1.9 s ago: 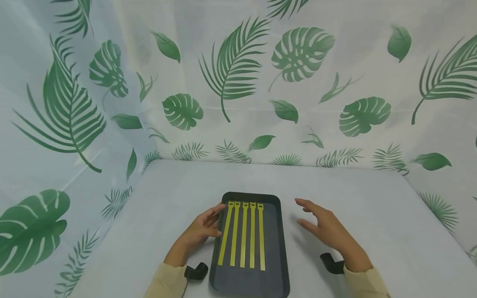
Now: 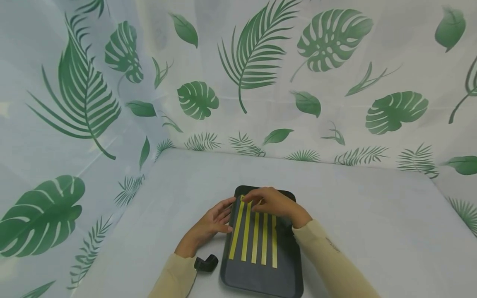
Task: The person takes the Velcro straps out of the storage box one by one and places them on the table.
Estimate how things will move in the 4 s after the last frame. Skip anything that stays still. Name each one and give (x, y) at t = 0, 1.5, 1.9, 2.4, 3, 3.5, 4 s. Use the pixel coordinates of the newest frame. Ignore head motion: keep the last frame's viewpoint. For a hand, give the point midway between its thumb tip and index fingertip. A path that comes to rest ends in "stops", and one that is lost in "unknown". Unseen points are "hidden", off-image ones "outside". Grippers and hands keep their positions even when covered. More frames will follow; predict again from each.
yellow Velcro strap: (237, 228) (237, 229) (237, 225) (236, 211) (244, 205) (251, 206) (259, 203)
right hand: (256, 205) (247, 214) (249, 212) (251, 208) (255, 206) (257, 206) (265, 199)

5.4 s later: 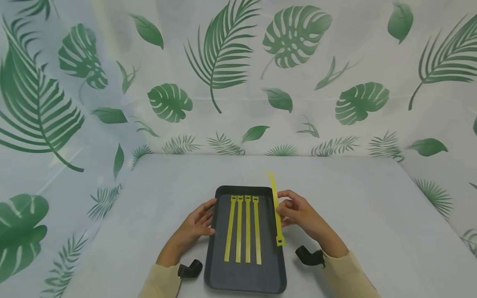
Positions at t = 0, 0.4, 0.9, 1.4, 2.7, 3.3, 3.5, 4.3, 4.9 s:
yellow Velcro strap: (277, 209) (285, 212) (290, 220) (291, 229) stops
right hand: (284, 203) (292, 206) (297, 215) (298, 223) (294, 218) (286, 210) (282, 208) (265, 205) (252, 207)

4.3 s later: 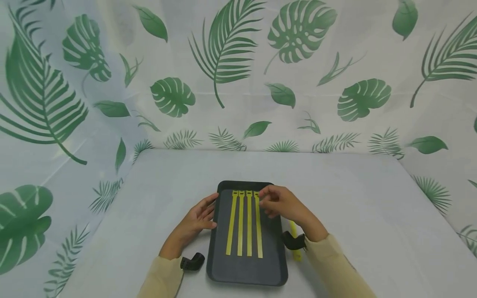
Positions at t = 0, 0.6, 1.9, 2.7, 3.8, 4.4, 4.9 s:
yellow Velcro strap: (232, 223) (232, 223) (232, 223) (231, 223) (229, 212) (229, 203) (235, 198)
right hand: (267, 200) (254, 202) (238, 204) (238, 207) (238, 204) (239, 201) (243, 199)

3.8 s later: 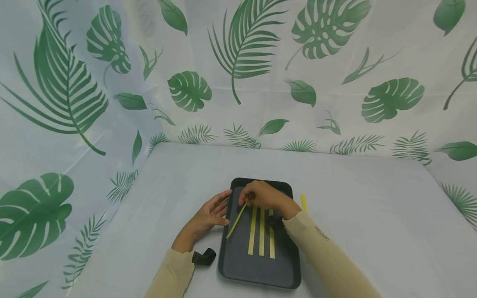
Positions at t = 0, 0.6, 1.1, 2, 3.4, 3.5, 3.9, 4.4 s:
yellow Velcro strap: (242, 210) (243, 202) (249, 198) (260, 200) (299, 210) (302, 212) (310, 215) (320, 221)
right hand: (252, 204) (253, 201) (257, 199) (268, 201) (306, 205) (309, 206) (317, 208) (326, 216)

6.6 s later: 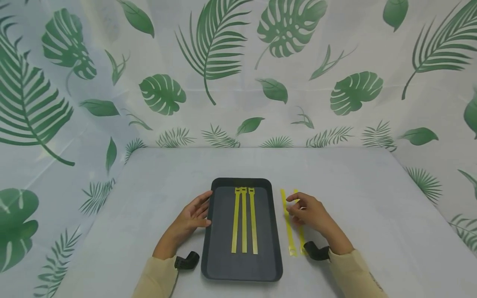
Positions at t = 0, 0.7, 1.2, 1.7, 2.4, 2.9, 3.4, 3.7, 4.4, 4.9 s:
right hand: (294, 206) (282, 202) (273, 197) (262, 196) (249, 201) (245, 202) (241, 205) stops

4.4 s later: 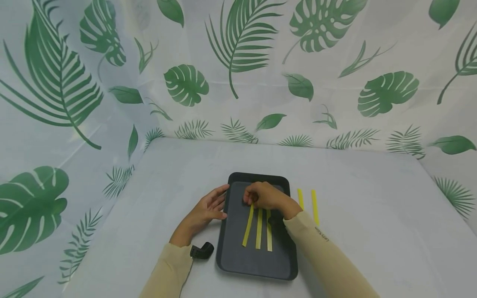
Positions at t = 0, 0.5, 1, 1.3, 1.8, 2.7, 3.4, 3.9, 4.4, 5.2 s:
yellow Velcro strap: (250, 215) (247, 209) (246, 199) (249, 197) (262, 202) (289, 205) (310, 211) (323, 218) (332, 223) (333, 227)
right hand: (259, 203) (258, 202) (257, 199) (259, 198) (267, 198) (294, 197) (315, 203) (330, 210) (338, 216) (341, 220)

